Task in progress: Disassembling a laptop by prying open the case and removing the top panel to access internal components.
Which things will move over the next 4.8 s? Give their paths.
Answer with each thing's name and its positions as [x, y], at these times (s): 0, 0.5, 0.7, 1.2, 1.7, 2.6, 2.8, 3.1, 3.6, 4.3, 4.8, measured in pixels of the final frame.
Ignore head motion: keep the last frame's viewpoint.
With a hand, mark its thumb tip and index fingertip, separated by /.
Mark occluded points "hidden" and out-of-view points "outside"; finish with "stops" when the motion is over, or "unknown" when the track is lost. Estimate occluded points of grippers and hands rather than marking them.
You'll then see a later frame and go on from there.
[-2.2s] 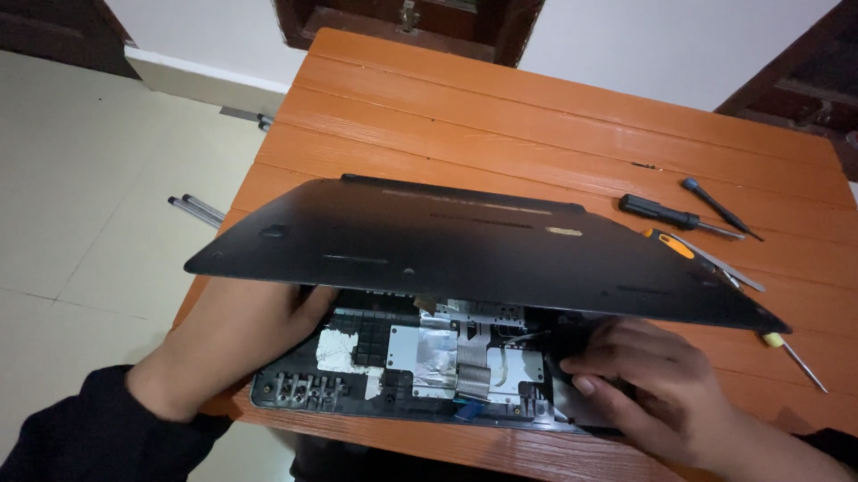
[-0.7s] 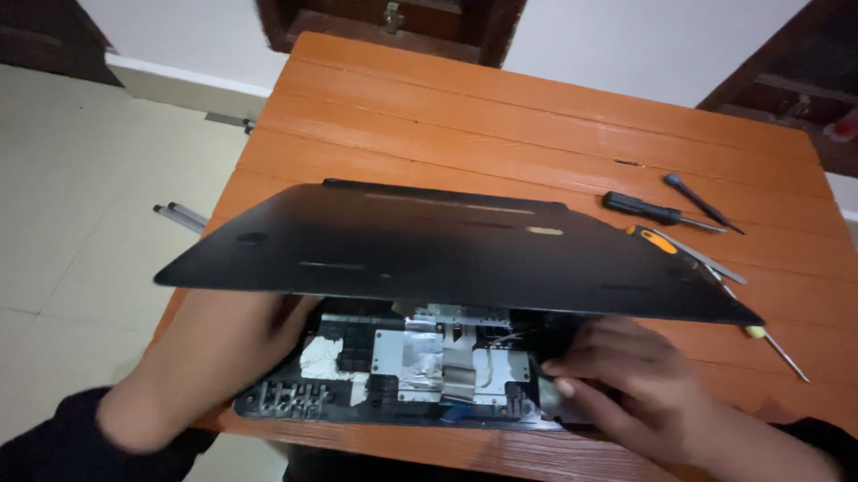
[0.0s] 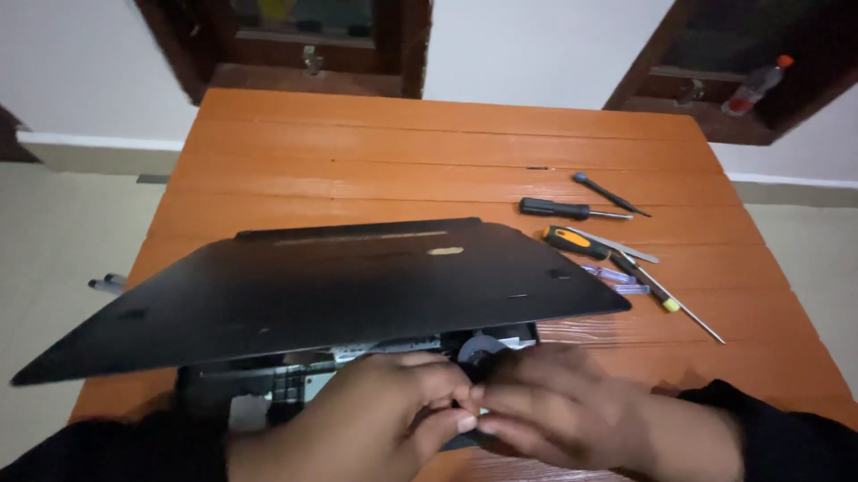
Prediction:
black laptop bottom case with motherboard: [346, 292] [346, 292] [346, 292] [346, 292] [346, 292] [330, 286] [322, 275] [313, 223] [373, 128] [389, 131] [386, 129]
left hand: [467, 418]/[468, 415] [488, 418]/[491, 417] [491, 430]/[494, 428] [494, 461]/[509, 445] [481, 473]/[487, 462] [474, 466]/[476, 453] [468, 469]/[491, 462] [464, 466]/[493, 449] [464, 472]/[501, 439] outside/[492, 469] [462, 454]/[485, 438]
right hand: [487, 424]/[476, 396] [512, 432]/[495, 411] [509, 434]/[496, 423] [572, 311]/[552, 297] [571, 161]/[554, 171] [445, 389]/[433, 291] [444, 298]/[437, 264] [476, 217]/[452, 193] [451, 24]/[482, 54] [437, 29]/[472, 59] [432, 27]/[449, 57]

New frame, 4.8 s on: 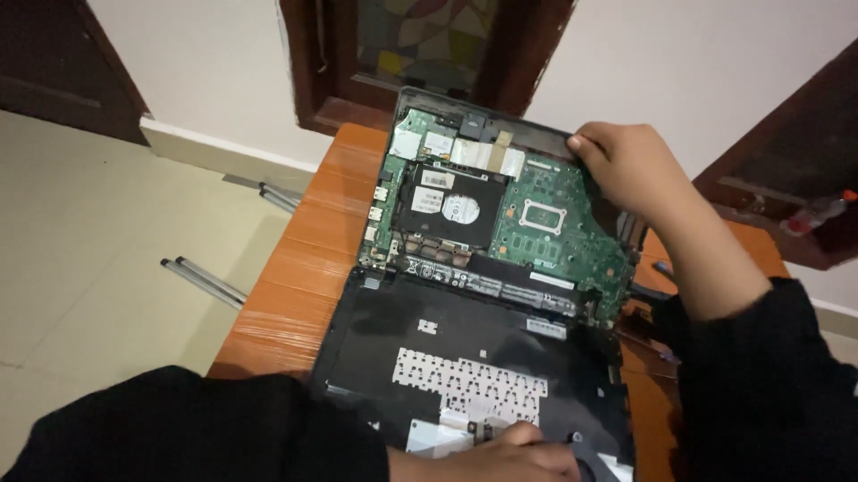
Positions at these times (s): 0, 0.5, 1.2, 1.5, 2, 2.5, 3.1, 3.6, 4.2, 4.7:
black laptop bottom case with motherboard: [507, 208] [519, 214] [531, 213] stops
left hand: outside [500, 238]/[507, 249] [433, 191]/[420, 215] [446, 214]/[435, 238] [437, 208]/[434, 223] [442, 216]/[447, 214] [414, 135]/[411, 140] [416, 140]/[409, 155] [410, 150]/[390, 116] [371, 323]/[385, 310]
right hand: [574, 139]/[580, 162] [614, 164]/[612, 140] [585, 390]/[577, 366] [584, 387]/[572, 371] [584, 389]/[571, 373] [584, 388]/[571, 372] [584, 388]/[569, 372] [583, 386]/[569, 371] [584, 388]/[571, 372] [593, 386]/[571, 369]

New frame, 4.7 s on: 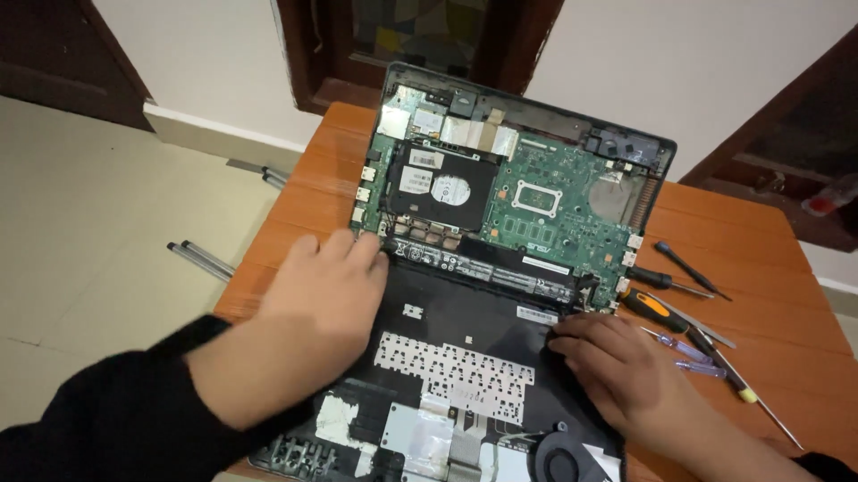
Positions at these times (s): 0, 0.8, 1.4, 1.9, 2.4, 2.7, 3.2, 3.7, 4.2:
left hand: [347, 295]/[364, 283] [393, 353]/[418, 310] [375, 298]/[396, 266] [430, 289]/[421, 295] [402, 266]/[409, 251] [403, 246]/[413, 218] [418, 269]/[430, 269] [456, 377]/[482, 327] [448, 349]/[423, 307]

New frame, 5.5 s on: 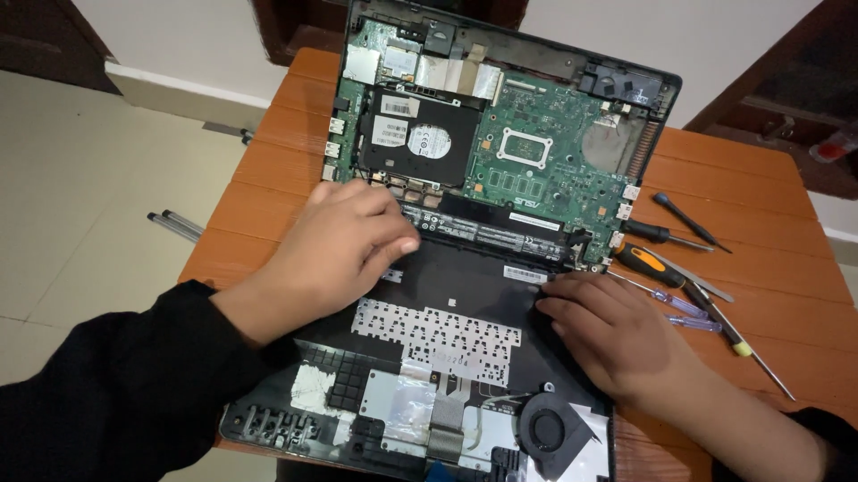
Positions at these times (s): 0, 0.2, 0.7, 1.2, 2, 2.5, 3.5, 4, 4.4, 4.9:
left hand: [411, 246]/[412, 248] [396, 247]/[433, 237] [389, 252]/[433, 241] [387, 254]/[433, 239] [389, 257]/[437, 238] stops
right hand: [556, 325]/[540, 306] [557, 326]/[540, 307] [559, 326]/[541, 308] [557, 327]/[541, 308] [603, 273]/[596, 244] [602, 274]/[572, 252] [608, 277]/[583, 250] [617, 265]/[599, 253] stops

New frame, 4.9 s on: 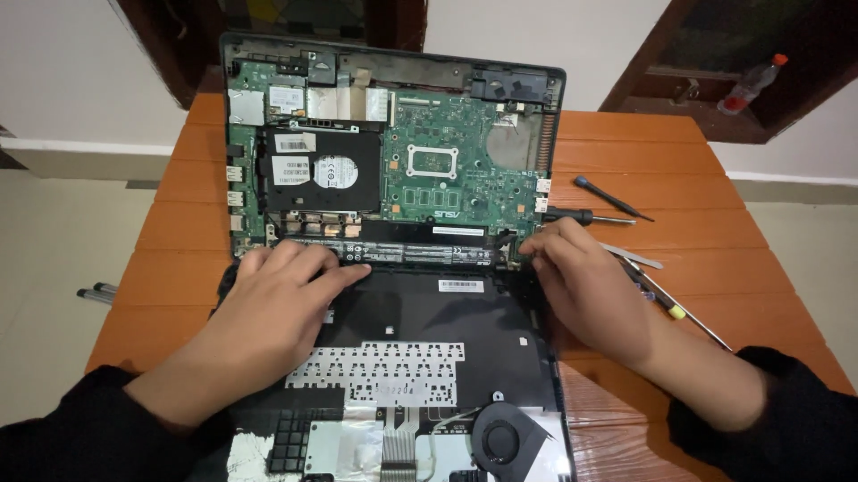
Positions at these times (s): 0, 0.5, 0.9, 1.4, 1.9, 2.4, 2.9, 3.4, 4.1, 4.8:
right hand: [543, 260]/[524, 253] [541, 263]/[522, 253] [546, 266]/[528, 255] [554, 261]/[534, 251] [545, 257]/[538, 253] [551, 263]/[551, 267] [562, 248]/[560, 237] [567, 246]/[565, 238] [564, 247]/[564, 215] [570, 241]/[576, 209]

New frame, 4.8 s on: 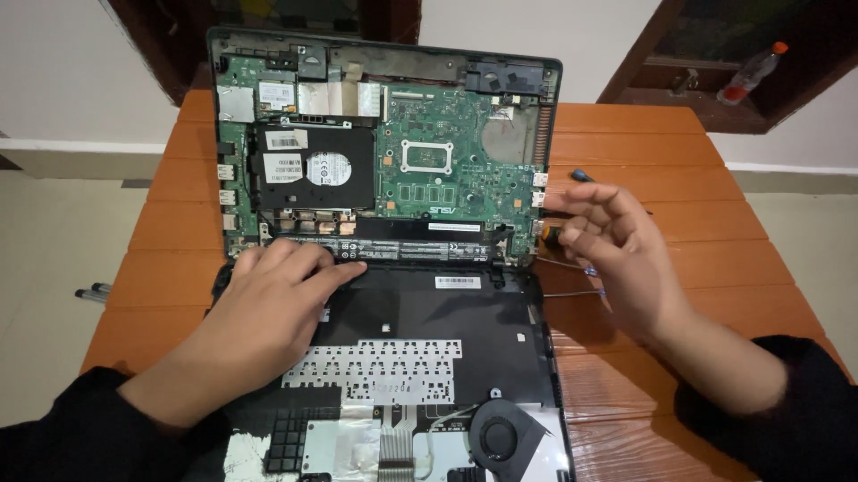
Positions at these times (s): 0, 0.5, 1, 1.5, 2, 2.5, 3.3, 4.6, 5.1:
left hand: [315, 299]/[360, 266] [314, 299]/[361, 267] [314, 300]/[360, 266] [316, 304]/[359, 265] [314, 301]/[360, 265] [317, 299]/[359, 265] [318, 300]/[360, 265] [340, 303]/[355, 269] [339, 302]/[356, 269]
right hand: [566, 233]/[572, 201] [570, 229]/[572, 199] [568, 228]/[568, 199] [572, 233]/[571, 203] [576, 228]/[569, 198] [567, 224]/[549, 188] [566, 223]/[547, 183] [506, 307]/[490, 292] [530, 286]/[499, 277]

